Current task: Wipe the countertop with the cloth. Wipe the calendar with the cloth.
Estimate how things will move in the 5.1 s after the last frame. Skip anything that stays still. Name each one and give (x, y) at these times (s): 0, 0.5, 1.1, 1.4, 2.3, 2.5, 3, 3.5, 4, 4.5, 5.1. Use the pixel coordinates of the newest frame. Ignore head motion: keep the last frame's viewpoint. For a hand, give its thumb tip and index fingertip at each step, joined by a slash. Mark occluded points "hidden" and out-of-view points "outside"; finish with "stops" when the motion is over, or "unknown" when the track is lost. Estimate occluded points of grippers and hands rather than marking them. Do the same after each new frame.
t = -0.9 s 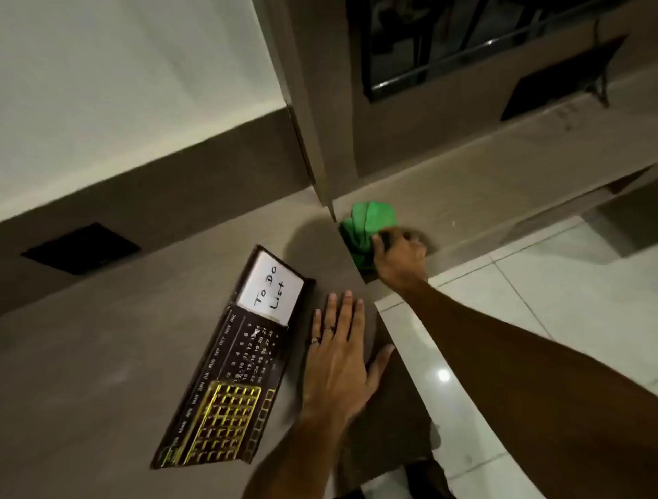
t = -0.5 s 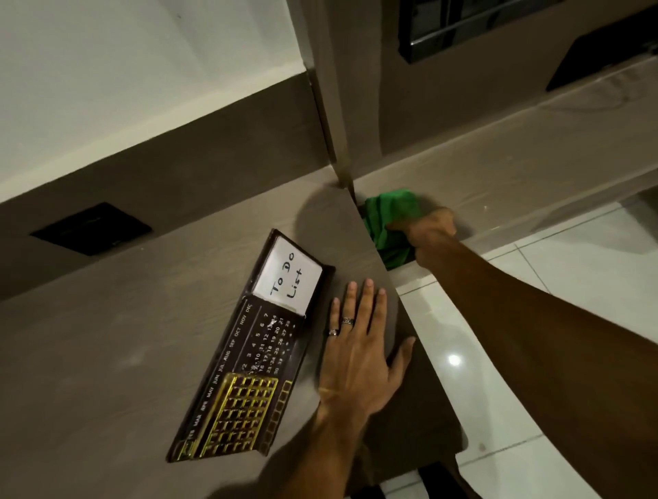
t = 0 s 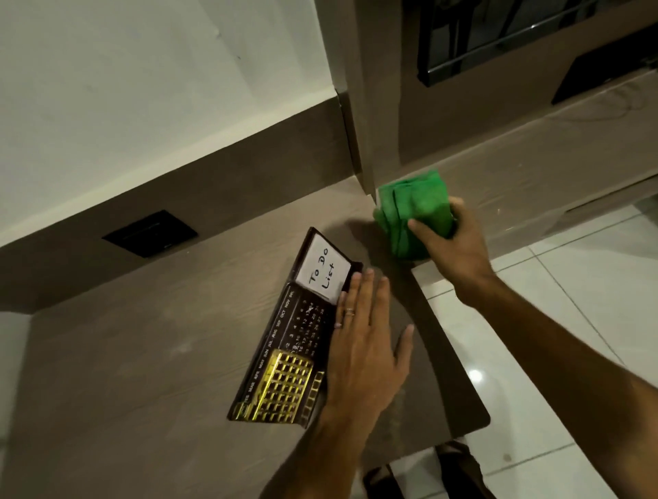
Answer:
green cloth: (414, 213) (295, 354) (308, 345) (322, 314) (360, 275) (333, 359) (315, 405) (312, 425) (268, 380) (320, 327) (338, 298)
brown and gold desk calendar: (296, 331) (305, 323) (303, 328) (304, 331) (305, 328) (304, 326) (306, 322) (306, 322) (307, 318) (300, 323) (301, 324)
left hand: (414, 322)/(380, 274) (274, 400)/(259, 312) (277, 393)/(257, 310) (279, 395)/(259, 310) (275, 393)/(258, 309) (280, 394)/(260, 309) (279, 393)/(258, 310) (278, 388)/(254, 309) (264, 409)/(246, 341) (267, 408)/(246, 339) (268, 406)/(245, 335)
right hand: (413, 222)/(430, 204) (305, 391)/(288, 351) (336, 384)/(308, 340) (347, 354)/(323, 312) (371, 306)/(356, 270) (339, 386)/(325, 366) (317, 457)/(295, 427) (312, 483)/(288, 448) (306, 411)/(263, 374) (346, 364)/(320, 319) (355, 331)/(334, 288)

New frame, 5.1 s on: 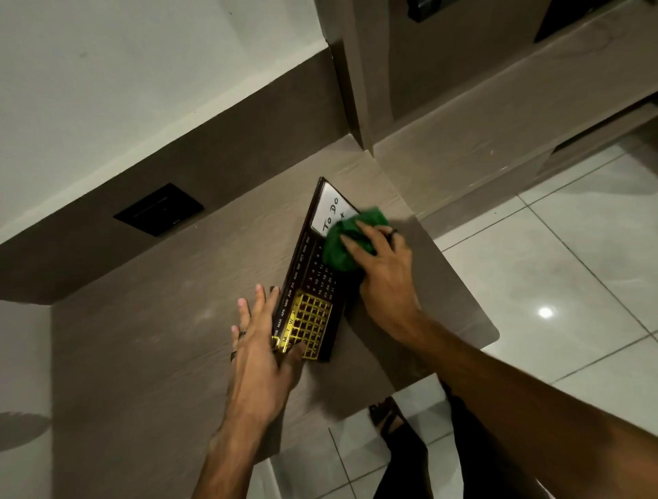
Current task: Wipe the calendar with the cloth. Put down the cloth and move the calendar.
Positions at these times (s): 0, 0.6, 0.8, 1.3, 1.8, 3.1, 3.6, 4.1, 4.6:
green cloth: (353, 240) (313, 211) (353, 172) (369, 237) (340, 366) (422, 166) stops
brown and gold desk calendar: (319, 273) (317, 274) (319, 269) (317, 269) (319, 269) (314, 279) (314, 279) (312, 276) (272, 282)
left hand: (299, 343)/(270, 282) (298, 342)/(270, 282) (300, 342)/(272, 283) (299, 346)/(271, 284) (300, 343)/(267, 285) (438, 281)/(403, 242) (434, 267)/(399, 234) (372, 328)/(334, 254) (257, 350)/(223, 280)
right hand: (369, 272)/(346, 234) (334, 244)/(302, 220) (364, 196)/(349, 161) (368, 264)/(357, 241) (348, 412)/(318, 389) (408, 188)/(405, 169) (387, 214)/(366, 185) (372, 246)/(359, 205) (349, 266)/(341, 253)

